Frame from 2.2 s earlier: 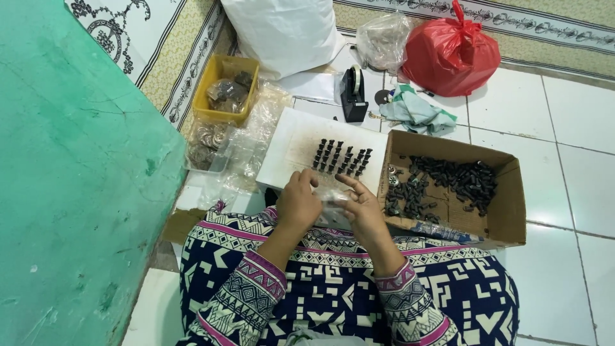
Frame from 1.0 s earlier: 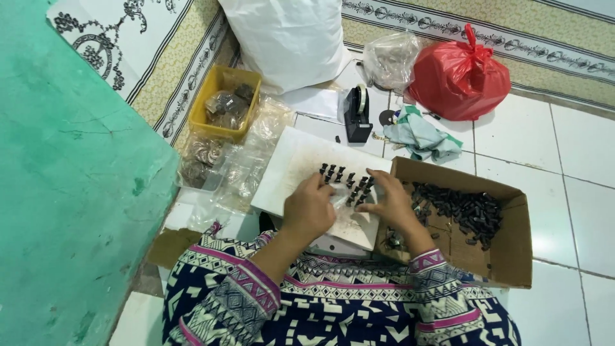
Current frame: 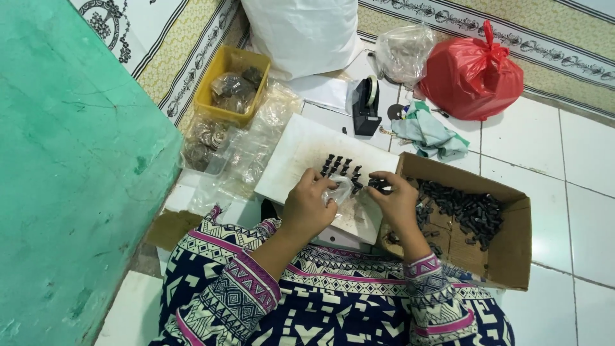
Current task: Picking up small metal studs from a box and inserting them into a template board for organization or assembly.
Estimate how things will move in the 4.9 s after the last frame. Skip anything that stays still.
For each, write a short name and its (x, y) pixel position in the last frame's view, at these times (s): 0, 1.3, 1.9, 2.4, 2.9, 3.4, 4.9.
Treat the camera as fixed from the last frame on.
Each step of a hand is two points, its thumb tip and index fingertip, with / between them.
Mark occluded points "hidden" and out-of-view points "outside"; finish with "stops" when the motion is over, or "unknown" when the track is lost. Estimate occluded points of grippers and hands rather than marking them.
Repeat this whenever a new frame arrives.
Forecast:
bunch of small black studs: (379, 185) (349, 187) hidden hidden hidden hidden hidden
left hand: (328, 203)/(333, 189) (342, 204)/(346, 178) (328, 191)/(338, 165) (328, 197)/(336, 174) (330, 193)/(340, 167) (341, 204)/(346, 177) (327, 197)/(338, 171)
right hand: (367, 191)/(372, 176) (350, 194)/(351, 170) (373, 177)/(378, 163) (352, 190)/(350, 169) (357, 191)/(356, 181) (345, 191)/(351, 178) (350, 198)/(353, 184)

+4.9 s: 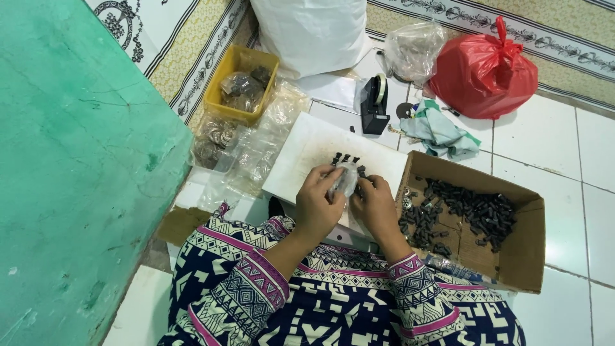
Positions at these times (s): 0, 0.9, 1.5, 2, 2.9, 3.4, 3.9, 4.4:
small clear plastic bag: (344, 180) (346, 181) (348, 186) (344, 183) (326, 171) (329, 171) (346, 187) (343, 183)
left hand: (333, 194)/(343, 168) (337, 189)/(343, 171) (349, 197)/(353, 174) (342, 196)/(347, 172) (313, 179)/(321, 153) (316, 181)/(324, 157) (346, 197)/(349, 170) (344, 198)/(347, 168)
right hand: (355, 196)/(358, 182) (358, 195)/(363, 183) (354, 184)/(360, 173) (353, 188)/(349, 178) (353, 197)/(350, 188) (367, 191)/(363, 182) (352, 184)/(354, 179) (349, 187)/(347, 185)

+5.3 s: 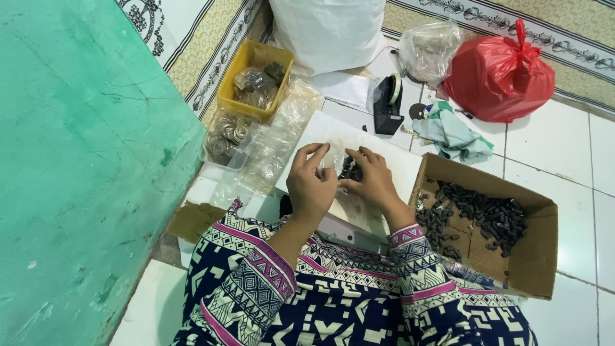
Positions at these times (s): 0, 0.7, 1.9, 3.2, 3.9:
small clear plastic bag: (332, 161) (343, 169) (338, 170) (337, 162) (341, 160)
left hand: (323, 172)/(328, 144) (335, 177)/(341, 153) (339, 173)/(338, 146) (323, 166)/(331, 141) (329, 166)/(337, 144)
right hand: (336, 183)/(347, 150) (352, 172)/(358, 164) (344, 166)/(349, 147) (342, 193)/(349, 172) (361, 151)/(360, 145)

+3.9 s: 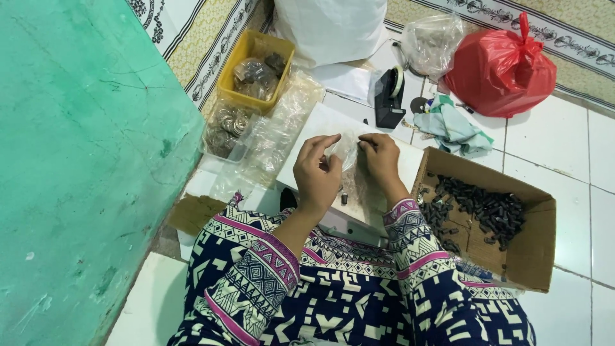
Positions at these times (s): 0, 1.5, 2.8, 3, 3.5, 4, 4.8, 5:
small clear plastic bag: (344, 153) (336, 160) (287, 137) (299, 150) (369, 181) (386, 178) (395, 192) (393, 195)
left hand: (332, 159)/(340, 137) (327, 158)/(324, 131) (288, 135)/(286, 125) (304, 138)/(307, 128) (369, 186)/(372, 167) (366, 167)/(370, 163) (388, 180)/(394, 178) (391, 187)/(405, 186)
right hand: (362, 144)/(361, 139) (357, 172)/(357, 159) (289, 175)/(293, 166) (318, 177)/(317, 176) (406, 186)/(410, 182) (412, 170)/(415, 173) (401, 200)/(407, 188) (390, 202)/(399, 179)

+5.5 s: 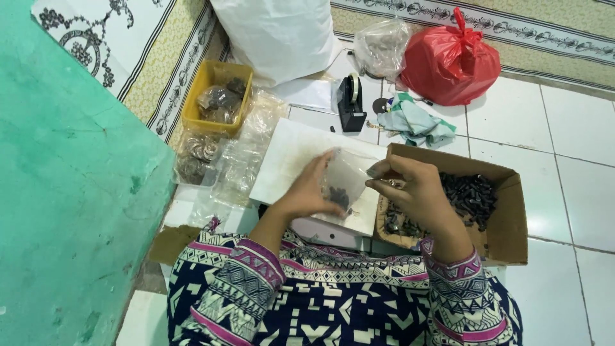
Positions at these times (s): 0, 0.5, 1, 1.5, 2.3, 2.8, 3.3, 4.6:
left hand: (348, 220)/(334, 153) (357, 202)/(343, 189) (343, 150)/(332, 148) (320, 154)/(330, 150) (328, 164)/(321, 145) (328, 162)/(325, 167) (338, 160)/(326, 166) (336, 165)/(326, 170)
right hand: (370, 184)/(376, 178) (381, 137)/(388, 128) (358, 145)/(359, 139) (357, 154)/(350, 149) (348, 169)/(349, 155) (354, 164)/(349, 161) (347, 166)/(346, 165) (345, 167)/(344, 168)

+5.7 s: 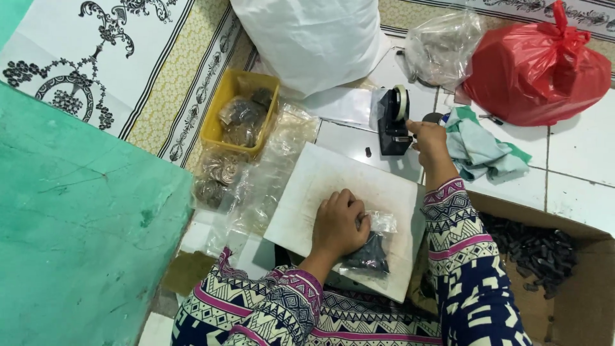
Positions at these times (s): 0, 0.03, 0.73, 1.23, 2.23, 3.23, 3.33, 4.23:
strip of clear tape: hidden hidden (404, 137) (374, 227) hidden hidden hidden hidden
left hand: (367, 217)/(359, 218) (367, 217)/(359, 219) (368, 217)/(361, 215) (363, 220)/(362, 211) (363, 221)/(364, 212) (381, 230)/(379, 220) (377, 235)/(381, 228) (358, 235)/(347, 222)
right hand: (406, 125)/(409, 127) (407, 123)/(410, 126) (405, 141)/(408, 142) (381, 233)/(380, 235) (375, 230)/(393, 208) (357, 260)/(383, 243) (366, 258)/(383, 247) (380, 256)/(388, 242)

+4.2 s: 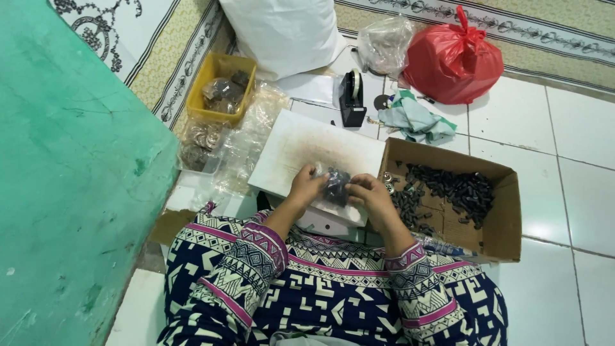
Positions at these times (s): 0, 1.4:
small clear plastic bag: (334, 186) (240, 109)
left hand: (327, 175)/(318, 171) (223, 107)/(208, 98)
right hand: (345, 187)/(351, 180) (244, 105)/(251, 101)

